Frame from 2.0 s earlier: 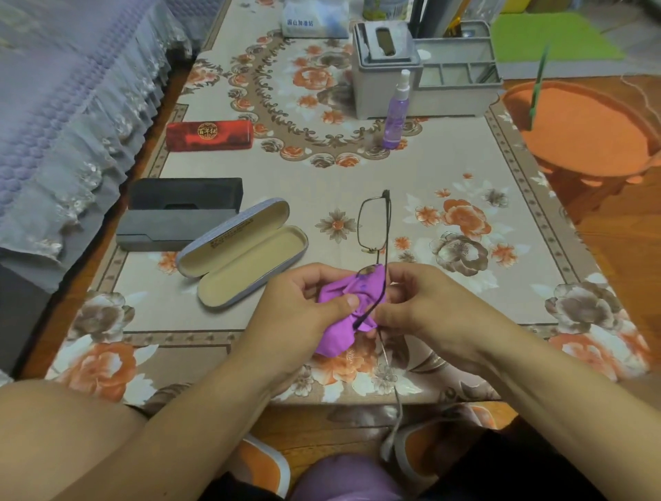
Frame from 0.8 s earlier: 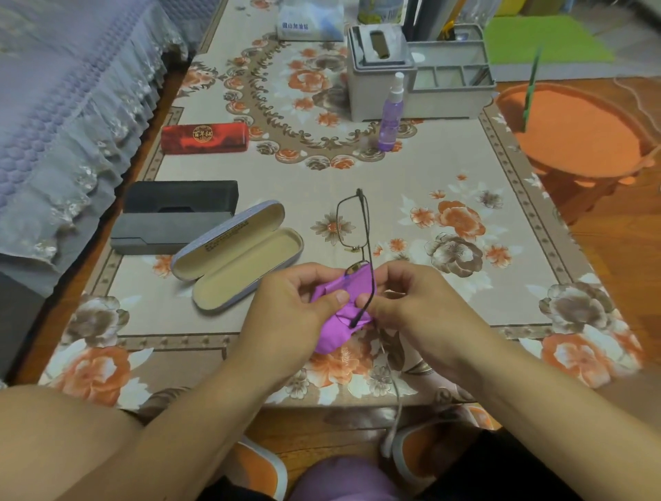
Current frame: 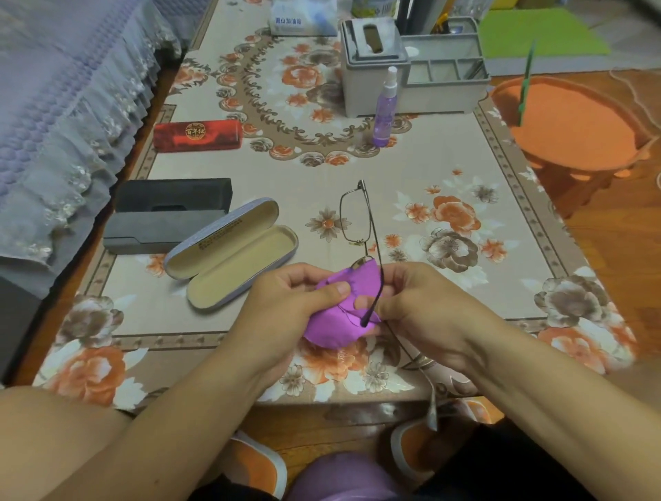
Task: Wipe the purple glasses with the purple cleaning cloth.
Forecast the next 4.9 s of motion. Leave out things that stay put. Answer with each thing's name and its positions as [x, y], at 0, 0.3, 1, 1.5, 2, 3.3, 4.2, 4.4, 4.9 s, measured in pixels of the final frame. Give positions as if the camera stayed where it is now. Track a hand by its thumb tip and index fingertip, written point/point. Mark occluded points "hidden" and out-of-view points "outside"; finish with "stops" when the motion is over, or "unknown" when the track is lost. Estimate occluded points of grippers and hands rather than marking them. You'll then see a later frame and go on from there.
thin metal-framed glasses: [365, 251] [350, 255] [357, 254] [359, 252] [357, 251] [343, 265] [333, 299] [330, 297] [324, 286]
purple cleaning cloth: [343, 308] [341, 311] [344, 309] [342, 303] [340, 302] [338, 307] [365, 345] [365, 349] [346, 339]
left hand: [352, 294]/[343, 285] [351, 289]/[347, 289] [339, 290]/[347, 284] [349, 281]/[347, 269] [335, 267]/[344, 263] [329, 271]/[342, 269] [305, 268]/[315, 260] [298, 251]/[306, 232] [286, 235]/[291, 219]
right hand: [355, 306]/[338, 292] [353, 288]/[334, 304] [357, 278]/[350, 279] [358, 274]/[362, 273] [363, 267]/[351, 266] [347, 293]/[338, 295] [353, 325]/[359, 328] [352, 323]/[359, 327] [357, 334]/[331, 313]

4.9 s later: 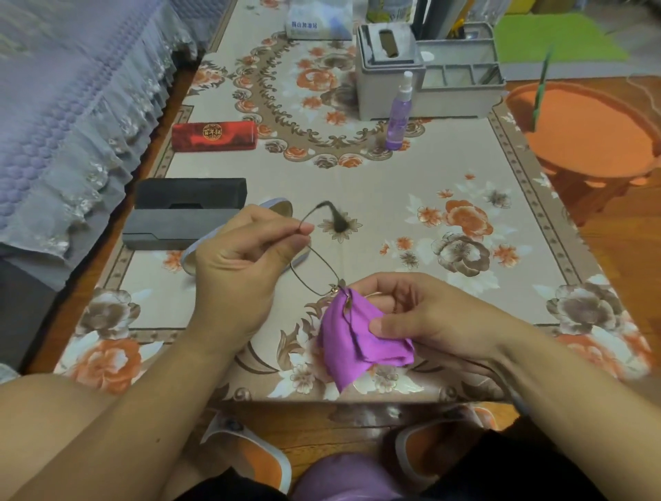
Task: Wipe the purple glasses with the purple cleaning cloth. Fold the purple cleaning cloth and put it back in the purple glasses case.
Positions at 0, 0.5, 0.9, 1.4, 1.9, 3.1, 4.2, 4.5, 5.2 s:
thin metal-framed glasses: [339, 285] [347, 295] [345, 294] [323, 238] [311, 239] [333, 286] [397, 155] [419, 206] [412, 215]
purple cleaning cloth: [358, 339] [365, 341] [365, 349] [424, 235] [416, 267] [356, 348] [584, 186] [572, 186] [339, 299]
left hand: [303, 234]/[308, 219] [319, 239]/[319, 219] [321, 238]/[322, 223] [244, 210]/[255, 206] [215, 203]/[233, 201] [294, 222]/[300, 219] [397, 199]/[397, 201] [400, 238]/[409, 238] [362, 276]/[359, 295]
right hand: [369, 334]/[344, 312] [362, 337]/[361, 325] [367, 314]/[354, 333] [440, 227]/[417, 219] [443, 258]/[414, 263] [362, 354]/[343, 336] [602, 177]/[600, 159] [596, 177]/[577, 160] [366, 289]/[364, 243]

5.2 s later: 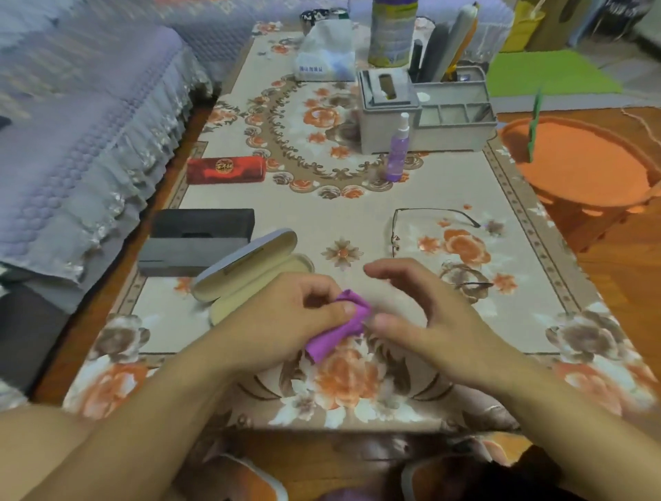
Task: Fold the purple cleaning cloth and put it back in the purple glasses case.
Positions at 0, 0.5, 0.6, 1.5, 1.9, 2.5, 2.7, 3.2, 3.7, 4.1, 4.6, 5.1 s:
purple cleaning cloth: [338, 325] [376, 315] [363, 318] [371, 314] [371, 313] [364, 359] [365, 338] [362, 364] [364, 369] [362, 370] [361, 385] [360, 390]
left hand: [359, 304]/[357, 322] [360, 290]/[355, 300] [359, 295]/[358, 303] [380, 310]/[375, 289] [365, 292]/[366, 304] [323, 297]/[325, 312] [323, 279]/[328, 287] [305, 365]/[322, 354] [316, 362]/[328, 355] [334, 346]/[331, 333] [310, 378]/[322, 375] [337, 374]/[332, 352]
right hand: [362, 316]/[362, 272] [393, 282]/[413, 280] [384, 290]/[393, 292] [376, 295]/[377, 304] [382, 292]/[381, 305] [414, 295]/[414, 310] [420, 282]/[419, 290] [420, 376]/[416, 379] [426, 374]/[419, 379] [394, 351]/[396, 342] [421, 385]/[405, 381] [402, 377]/[393, 359]

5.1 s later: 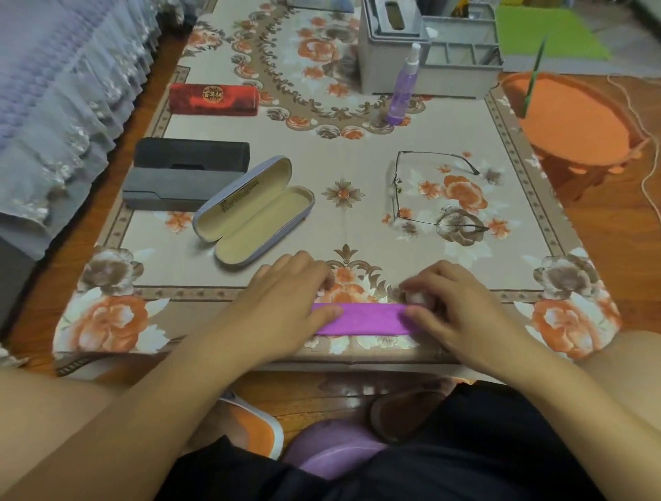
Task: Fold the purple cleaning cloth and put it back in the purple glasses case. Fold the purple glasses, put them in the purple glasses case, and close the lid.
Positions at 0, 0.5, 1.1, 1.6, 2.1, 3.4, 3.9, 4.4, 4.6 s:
thin metal-framed glasses: [413, 188] [413, 188] [413, 188] [413, 188] [413, 188] [402, 192] [380, 191] [374, 194] [370, 196]
purple cleaning cloth: [366, 319] [290, 211] [264, 224] [270, 233] [271, 224] hidden hidden hidden hidden
light purple glasses case: [254, 212] [254, 212] [254, 212] [254, 212] [249, 213] [217, 151] stops
left hand: [345, 304]/[338, 286] [244, 221]/[250, 211] [212, 264]/[236, 254] [249, 276]/[252, 258] [246, 271]/[249, 265] [318, 193]/[313, 166] [294, 187]/[294, 166] [289, 183]/[304, 161] [286, 184]/[299, 163]
right hand: [406, 307]/[397, 292] [340, 200]/[329, 195] [306, 207]/[293, 206] [323, 207]/[299, 206] [376, 217]/[341, 198] [485, 149]/[473, 155] [466, 148]/[450, 160] [461, 163]/[470, 145] [431, 177]/[422, 165]

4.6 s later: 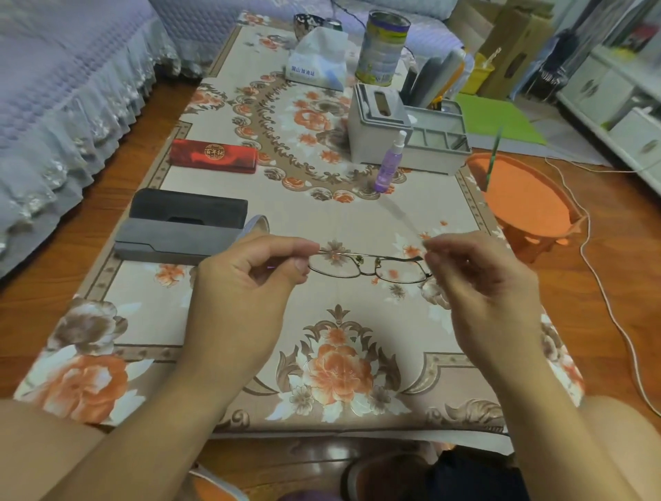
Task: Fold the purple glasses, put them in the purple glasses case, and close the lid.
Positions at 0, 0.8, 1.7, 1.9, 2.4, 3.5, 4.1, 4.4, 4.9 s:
thin metal-framed glasses: [369, 265] [296, 308] [259, 297] [256, 299] [257, 298] [258, 302] [259, 298] [261, 304] [273, 293]
light purple glasses case: [253, 230] [253, 230] [231, 280] [232, 280] [238, 279] [247, 282] [253, 281] [256, 283] [269, 282]
left hand: [300, 257]/[316, 241] [241, 291]/[236, 280] [221, 268]/[227, 256] [220, 267]/[225, 255] [228, 267]/[232, 247] [240, 269]/[244, 247] [244, 274]/[246, 249] [247, 272]/[250, 250] [263, 282]/[262, 240]
right hand: [428, 257]/[422, 248] [325, 294]/[321, 292] [256, 263]/[261, 275] [255, 270]/[254, 279] [276, 264]/[244, 275] [267, 273]/[266, 269] [269, 266]/[266, 266] [275, 273]/[267, 269] [350, 259]/[345, 254]

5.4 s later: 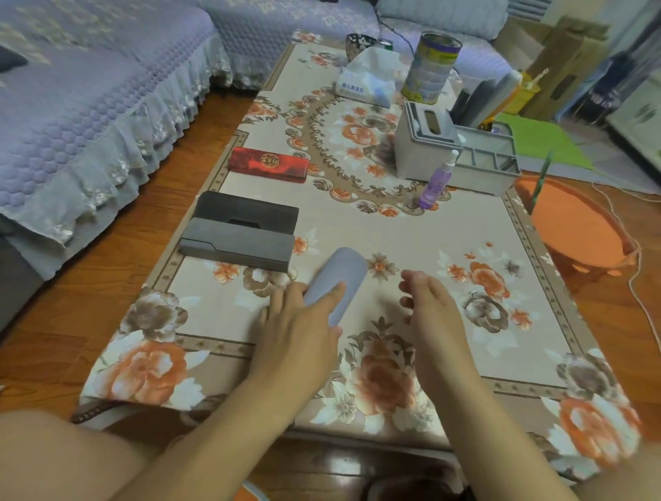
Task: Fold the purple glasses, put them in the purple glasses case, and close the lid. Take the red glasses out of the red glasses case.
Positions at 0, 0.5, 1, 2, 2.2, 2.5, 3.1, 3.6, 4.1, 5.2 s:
light purple glasses case: [334, 286] [329, 296] [267, 177] [258, 188] stops
red glasses case: [268, 164] [268, 164] [268, 164] [291, 150] [353, 250] [413, 334] [407, 304] [428, 318] [410, 305] [285, 280]
red-framed glasses: hidden hidden hidden hidden hidden hidden hidden [434, 323] [415, 314] [284, 287]
left hand: [338, 321]/[341, 273] [298, 316]/[317, 270] [219, 227]/[195, 189] [196, 221]/[198, 197] [321, 274]/[319, 251] [424, 341]/[423, 325] [437, 304]/[425, 291] [454, 328]/[437, 306] [426, 334]/[426, 311] [253, 308]/[211, 235]
right hand: [418, 272]/[400, 267] [349, 319]/[334, 266] [275, 190]/[277, 162] [290, 170]/[296, 154] [349, 274]/[342, 246] [434, 355]/[416, 318] [447, 315]/[421, 286] [489, 292]/[454, 324] [477, 289]/[446, 283] [353, 269]/[342, 264]

